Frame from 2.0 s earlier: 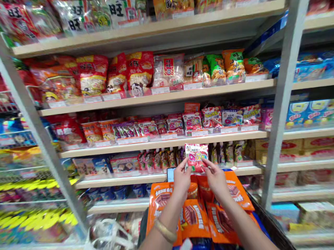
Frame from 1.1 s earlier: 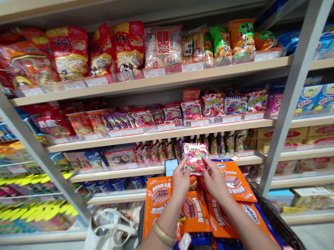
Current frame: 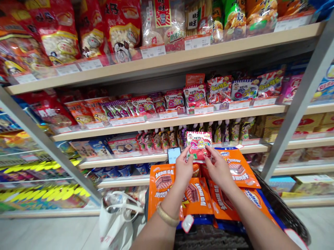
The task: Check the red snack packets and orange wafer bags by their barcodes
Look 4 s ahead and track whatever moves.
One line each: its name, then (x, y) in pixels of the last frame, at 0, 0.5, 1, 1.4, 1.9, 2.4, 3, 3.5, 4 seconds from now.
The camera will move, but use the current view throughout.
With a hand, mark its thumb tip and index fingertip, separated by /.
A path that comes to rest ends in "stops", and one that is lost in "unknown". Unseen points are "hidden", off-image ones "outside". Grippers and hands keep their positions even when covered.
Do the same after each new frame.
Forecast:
red and white candy packet: (199, 146) (200, 147) (200, 147) (205, 142) (196, 142) (191, 145) (192, 145) (192, 145) (195, 145)
left hand: (193, 155)/(192, 145) (193, 155)/(192, 144) (193, 155)/(192, 144) (194, 154)/(193, 147) (194, 151)/(196, 153) (185, 148)/(191, 148) stops
right hand: (206, 156)/(203, 146) (205, 157)/(211, 141) (202, 157)/(204, 149) (207, 153)/(211, 148) (198, 164)/(190, 156) (203, 160)/(197, 150) (201, 164)/(191, 159) (201, 164)/(191, 159) (198, 160)/(198, 149)

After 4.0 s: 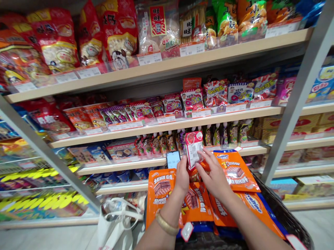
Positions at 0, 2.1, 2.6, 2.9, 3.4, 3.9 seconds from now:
red and white candy packet: (194, 149) (168, 107) (148, 109) (147, 112) (153, 110) (153, 110)
right hand: (197, 164)/(196, 152) (175, 115)/(178, 107) (151, 114)/(153, 112) (152, 120)/(153, 116) (161, 111)/(159, 112) (195, 107)/(197, 100)

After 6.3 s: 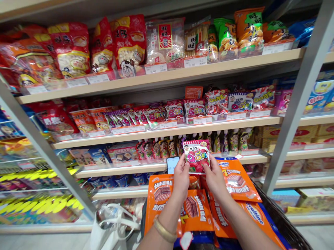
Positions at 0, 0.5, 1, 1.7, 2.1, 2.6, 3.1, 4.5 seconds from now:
red and white candy packet: (197, 156) (197, 156) (202, 154) (186, 153) (188, 154) (187, 154) (188, 154) (172, 112)
left hand: (190, 160)/(187, 151) (190, 161)/(186, 152) (195, 163)/(190, 153) (190, 160)/(193, 162) (183, 158)/(189, 158) (181, 158)/(188, 159) (181, 158)/(188, 160) (163, 127)/(167, 120)
right hand: (203, 162)/(203, 153) (203, 162)/(203, 153) (204, 161)/(206, 155) (194, 169)/(188, 163) (196, 170)/(189, 166) (195, 172)/(186, 168) (195, 172)/(186, 167) (180, 122)/(178, 120)

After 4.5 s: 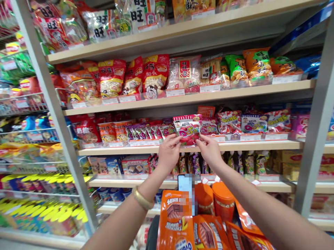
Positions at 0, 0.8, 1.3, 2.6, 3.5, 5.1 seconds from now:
red and white candy packet: (188, 130) (169, 130) stops
red and white candy packet: (209, 126) (209, 126) (209, 126) (208, 121) (213, 179) (217, 176)
left hand: (179, 143)/(184, 137) (167, 140)/(170, 137) (166, 139)/(169, 135) (203, 125)/(204, 115) (208, 186)/(202, 171) (217, 188)/(213, 178)
right hand: (196, 140)/(192, 137) (175, 135)/(177, 140) (187, 134)/(185, 136) (215, 126)/(215, 115) (221, 180)/(213, 179) (221, 188)/(212, 185)

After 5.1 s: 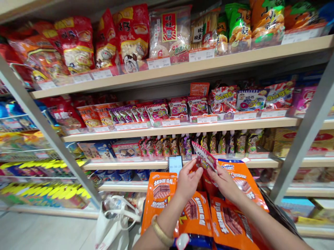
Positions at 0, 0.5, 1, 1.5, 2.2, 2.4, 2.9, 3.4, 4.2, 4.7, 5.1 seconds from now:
red and white candy packet: (205, 157) (200, 159) (191, 159) (189, 159) (190, 159) (190, 159) (190, 159) (192, 156) (181, 122) (162, 107) (164, 110)
left hand: (203, 168)/(200, 159) (207, 174)/(205, 160) (184, 158)/(192, 159) (179, 159)/(189, 159) (179, 159)/(191, 159) (180, 159)/(191, 159) (180, 159)/(189, 159) (186, 159)/(195, 156) (175, 135)/(177, 125) (159, 115)/(161, 110) (158, 120)/(160, 117)
right hand: (206, 168)/(199, 165) (209, 169)/(199, 161) (204, 173)/(197, 166) (201, 179)/(194, 173) (202, 179)/(194, 174) (202, 179)/(194, 174) (202, 178)/(194, 173) (200, 175)/(197, 158) (191, 129)/(192, 124) (170, 115)/(168, 117) (178, 113)/(177, 116)

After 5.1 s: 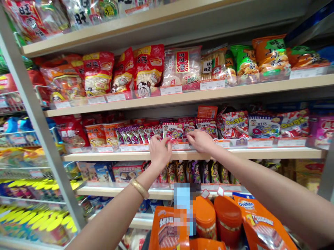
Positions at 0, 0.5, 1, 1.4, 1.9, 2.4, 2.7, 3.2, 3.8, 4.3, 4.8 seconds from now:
red and white candy packet: (207, 128) (206, 128) (207, 119) (217, 153) (215, 183) (217, 185) (217, 185) (217, 186) (220, 184) (209, 179) (208, 181)
left hand: (168, 142)/(169, 139) (203, 136)/(205, 132) (200, 130)/(204, 119) (213, 163)/(209, 143) (222, 198)/(210, 177) (220, 200)/(211, 178) (219, 201)/(211, 178) (220, 201)/(211, 178) (216, 197)/(214, 189) (216, 194)/(215, 191) (201, 187)/(208, 186)
right hand: (188, 136)/(187, 139) (213, 132)/(213, 132) (215, 126)/(212, 117) (225, 162)/(220, 142) (227, 197)/(222, 179) (229, 199)/(223, 180) (229, 200)/(225, 179) (229, 200)/(225, 179) (228, 202)/(229, 194) (222, 221)/(212, 208) (228, 216)/(216, 204)

